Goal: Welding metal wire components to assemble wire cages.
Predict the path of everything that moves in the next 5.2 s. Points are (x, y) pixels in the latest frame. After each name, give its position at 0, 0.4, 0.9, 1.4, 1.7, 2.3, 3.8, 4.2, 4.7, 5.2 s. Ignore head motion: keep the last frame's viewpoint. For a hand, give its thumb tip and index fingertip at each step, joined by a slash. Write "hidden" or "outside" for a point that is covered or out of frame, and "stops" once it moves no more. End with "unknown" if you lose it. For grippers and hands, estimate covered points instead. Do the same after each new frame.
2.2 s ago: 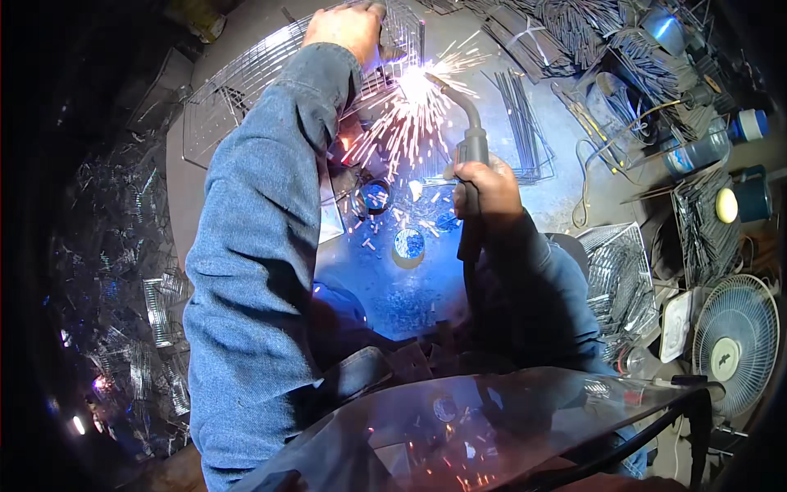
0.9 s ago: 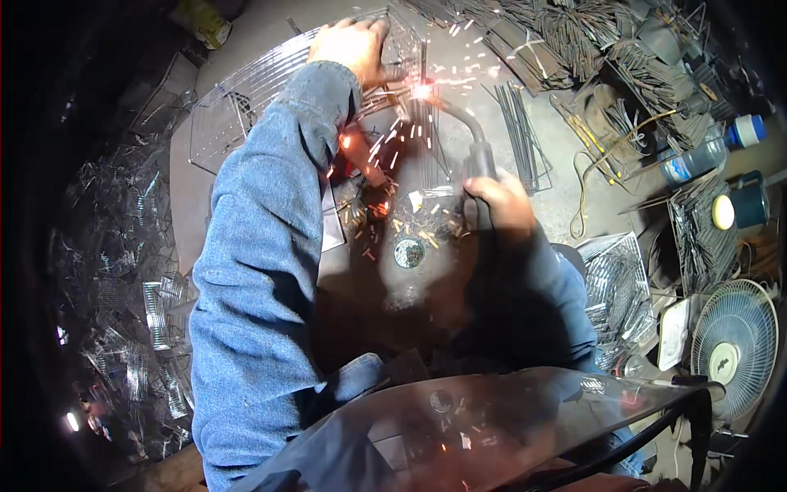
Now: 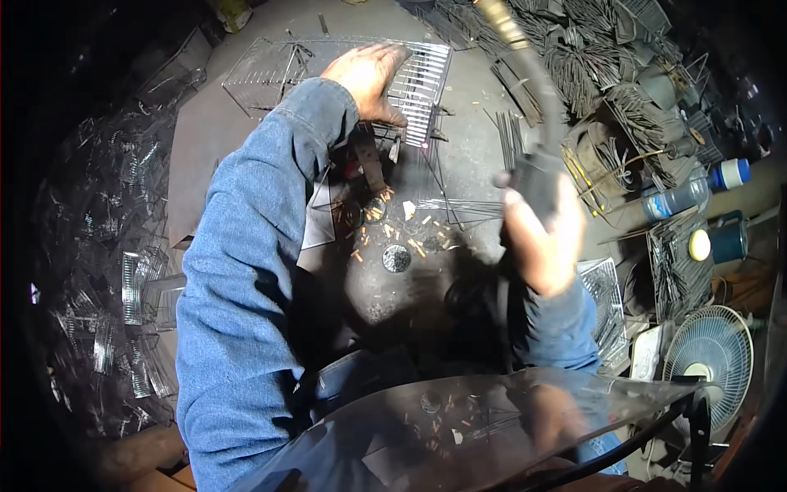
long wire cage basket: (334, 76) (336, 73) (352, 87) (344, 95) (353, 98) (352, 87) (302, 108) stops
MIG welding torch: (541, 166) (548, 187) (598, 273) (445, 291) (400, 327) hidden (404, 341) stops
square wire grid panel: hidden hidden hidden hidden hidden hidden (394, 207) (361, 210) (327, 212) (313, 162)
left hand: (397, 117)/(409, 48) (396, 117)/(405, 50) (305, 61)/(282, 56) (297, 97)/(279, 86) (318, 108)/(305, 89) (319, 145)/(319, 108) (322, 247)/(332, 217) (308, 236)/(306, 209) (279, 212)/(282, 193) (275, 147)/(285, 110)
right hand: (511, 201)/(521, 173) (531, 221)/(529, 208) (597, 317)/(580, 310) (445, 315)/(448, 293) (420, 336)/(429, 316) (571, 339)/(581, 337) (473, 234)/(461, 225) (435, 229)/(428, 220) (383, 232)/(401, 189) (347, 166)/(369, 158)

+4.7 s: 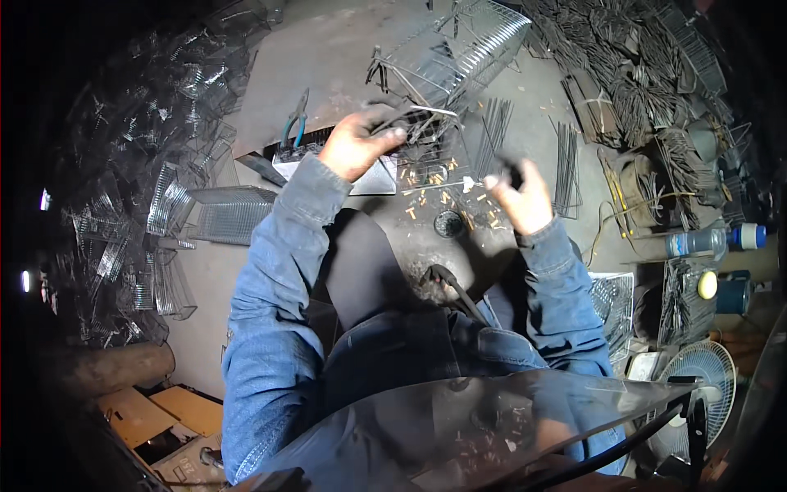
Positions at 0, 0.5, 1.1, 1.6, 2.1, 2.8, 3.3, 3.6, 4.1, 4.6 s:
long wire cage basket: (465, 55) (464, 60) (474, 70) (489, 70) (489, 66) (476, 65) (481, 72) (476, 57) (471, 61) (477, 52)
square wire grid panel: (445, 150) (443, 108) (470, 110) (473, 110) (467, 110) (467, 112) (476, 107) (481, 119) (483, 120) (493, 119)
left hand: (410, 136)/(410, 123) (412, 85)/(431, 59) (432, 91)/(462, 66) (429, 94)/(463, 65) (435, 89)/(436, 49) (436, 105)/(443, 61) (436, 98)/(447, 67) (444, 119)/(451, 82) (378, 39)/(384, 36) (478, 118)/(496, 76)
right hand: (486, 180)/(503, 152) (471, 120)/(489, 120) (510, 109)/(516, 110) (507, 111)/(515, 114) (509, 116)/(514, 115) (513, 118)/(518, 117) (521, 107)/(526, 106) (523, 120)/(530, 115) (530, 119)/(536, 117) (521, 127)/(526, 122)

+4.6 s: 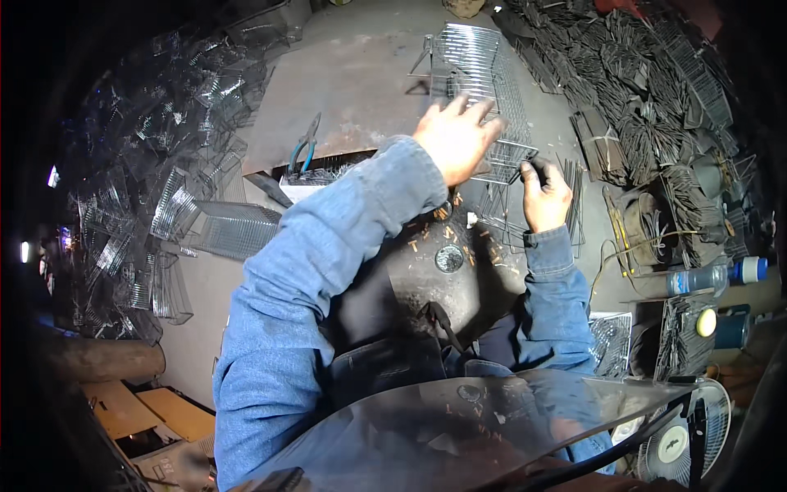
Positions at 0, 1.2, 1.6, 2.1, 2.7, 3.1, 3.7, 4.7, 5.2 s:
long wire cage basket: (486, 92) (483, 112) (485, 110) (477, 116) (475, 124) (475, 125) (469, 125) (480, 117) (473, 114)
MIG welding torch: (445, 327) hidden hidden (439, 313) (532, 239) (532, 260) (533, 257) (543, 253) (538, 250)
square wire grid panel: (498, 160) (488, 164) (483, 164) (456, 158) (459, 163) (458, 163) stops
left hand: (483, 159)/(504, 117) (492, 165)/(497, 112) (486, 159)/(490, 115) (456, 148)/(467, 105) (451, 145)/(466, 103) (452, 147)/(460, 104) (448, 150)/(462, 103) (451, 150)/(460, 105) (449, 157)/(451, 107)
right hand: (525, 169)/(531, 163) (503, 178)/(512, 183) (498, 178)/(505, 177) (431, 310)/(435, 308) (522, 255)/(513, 239) (532, 276)/(519, 273) (531, 275)/(519, 269) (539, 283)/(538, 263) (530, 284)/(528, 265)

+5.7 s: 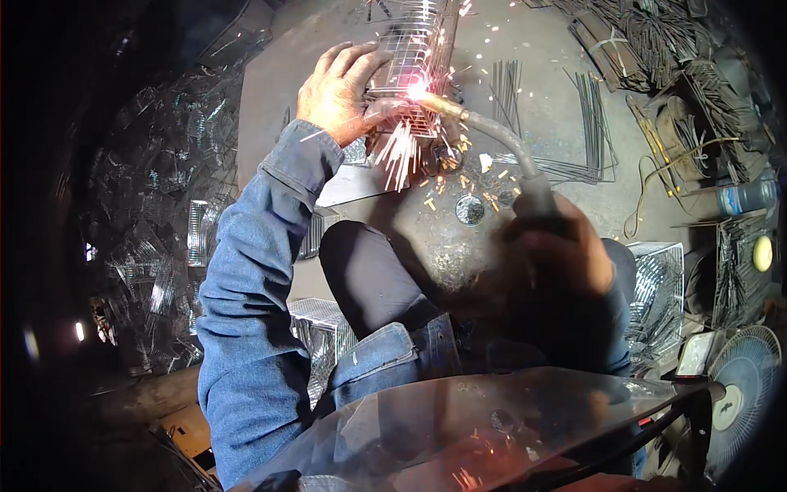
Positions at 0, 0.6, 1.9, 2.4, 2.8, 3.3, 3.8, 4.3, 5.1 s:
long wire cage basket: (412, 55) (463, 33) (403, 11) (401, 13) (400, 12) (399, 12) (399, 11) (399, 14) outside
MIG welding torch: (535, 194) (601, 133) (580, 128) (591, 137) (587, 143) (588, 144) (596, 142) (591, 142) (524, 172)
square wire grid panel: (408, 113) (523, 43) hidden (528, 17) (527, 14) (528, 14) (529, 14) (528, 14) outside
left hand: (401, 105)/(387, 51) (461, 53)/(512, 6) (503, 36)/outside (494, 47)/outside (493, 40)/outside (494, 44)/outside (494, 45)/outside (496, 47)/outside outside
right hand: (534, 241)/(525, 215) (591, 156)/(586, 144) (561, 149)/(571, 138) (575, 158)/(576, 149) (569, 168)/(573, 157) (572, 168)/(573, 158) (582, 167)/(581, 156) (579, 164)/(581, 157) (525, 199)/(523, 181)

